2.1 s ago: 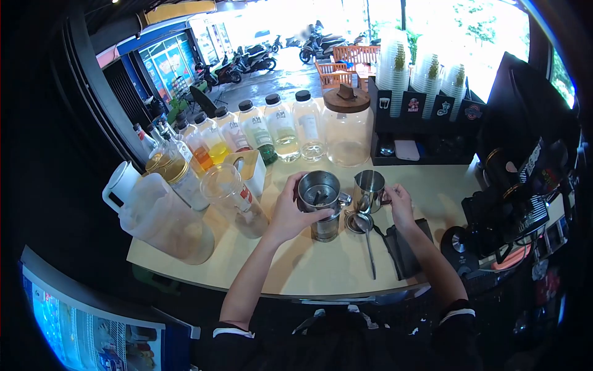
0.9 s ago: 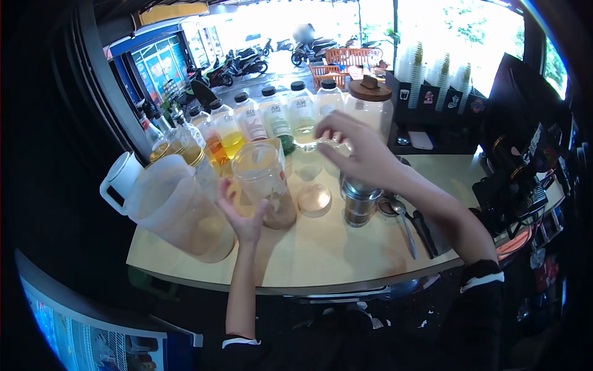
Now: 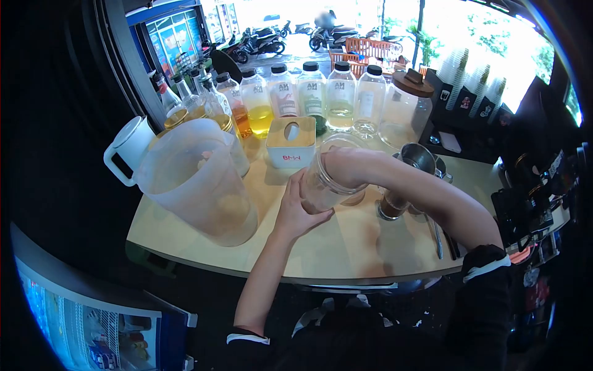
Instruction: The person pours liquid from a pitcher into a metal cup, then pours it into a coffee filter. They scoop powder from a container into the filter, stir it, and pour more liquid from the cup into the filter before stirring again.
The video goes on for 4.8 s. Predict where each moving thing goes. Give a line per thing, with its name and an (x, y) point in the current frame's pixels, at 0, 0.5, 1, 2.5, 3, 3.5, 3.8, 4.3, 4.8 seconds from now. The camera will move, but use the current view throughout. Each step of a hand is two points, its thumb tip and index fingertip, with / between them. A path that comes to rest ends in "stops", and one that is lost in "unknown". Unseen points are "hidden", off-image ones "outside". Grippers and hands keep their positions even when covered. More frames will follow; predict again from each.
clear plastic powder jar with red label: (331, 176) (331, 178) (332, 178) (315, 170) (308, 170) stops
white plastic spoon: hidden hidden hidden (401, 145) (445, 148) (438, 152) (440, 155) (441, 161) (402, 124)
left hand: (331, 210)/(307, 166) (330, 211)/(306, 166) (331, 212)/(307, 168) (334, 212)/(308, 171) (333, 207)/(315, 173) (331, 210)/(308, 171) (332, 207)/(313, 176) (334, 206)/(317, 176) (332, 208)/(310, 168)
right hand: (334, 187)/(329, 176) (334, 187)/(333, 180) (345, 185)/(340, 183) (437, 150)/(427, 147) (471, 154)/(464, 152) (463, 164)/(458, 158) (466, 168)/(461, 162) (466, 173)/(461, 167) (432, 130)/(424, 125)

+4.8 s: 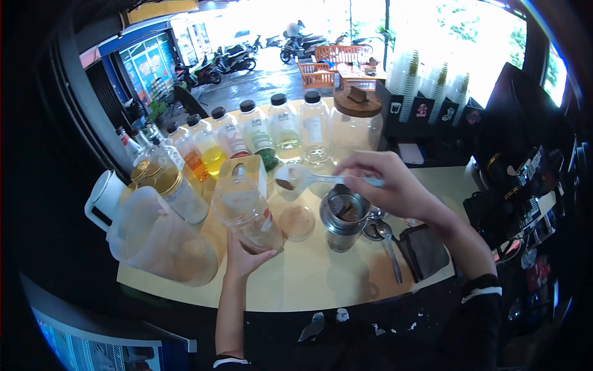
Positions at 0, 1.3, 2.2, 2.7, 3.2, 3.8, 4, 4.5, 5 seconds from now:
small steel pitcher: (384, 196) (384, 196) (387, 195) (402, 172) (391, 174) (384, 180) (384, 180) (384, 180) (384, 174)
left hand: (276, 249)/(251, 214) (355, 228)/(335, 182) (349, 230)/(327, 184) (343, 232)/(328, 195) stops
right hand: (347, 178)/(339, 172) (410, 193)/(411, 185) (400, 184)/(400, 188) (418, 151)/(423, 156) (400, 152)/(409, 152) (391, 159)/(403, 157) (391, 159)/(403, 157) (389, 160)/(403, 158) (387, 153)/(402, 152)

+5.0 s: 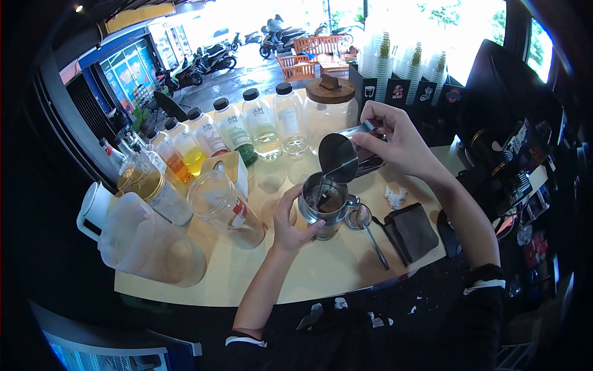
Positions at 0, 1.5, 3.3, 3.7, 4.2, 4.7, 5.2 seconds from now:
small steel pitcher: (348, 156) (348, 150) (364, 157) (356, 166) (375, 160) (361, 175) (357, 177)
right hand: (352, 135)/(369, 132) (353, 133)/(370, 131) (373, 139)/(387, 139) (367, 146)/(379, 143) (387, 140)/(396, 143) (375, 160)/(380, 163) (375, 172)/(377, 172)

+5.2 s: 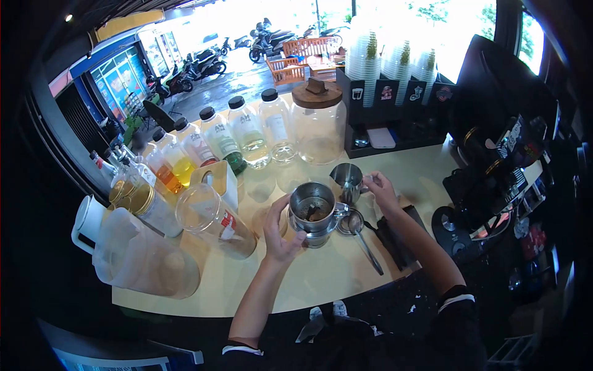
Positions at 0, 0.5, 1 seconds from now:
long metal spoon: (363, 242) (369, 245) (390, 240)
left hand: (307, 230)/(289, 194) (314, 228)/(286, 188) (329, 220)/(298, 190)
right hand: (366, 176)/(368, 176) (378, 256)/(367, 251) (387, 231)/(385, 224)

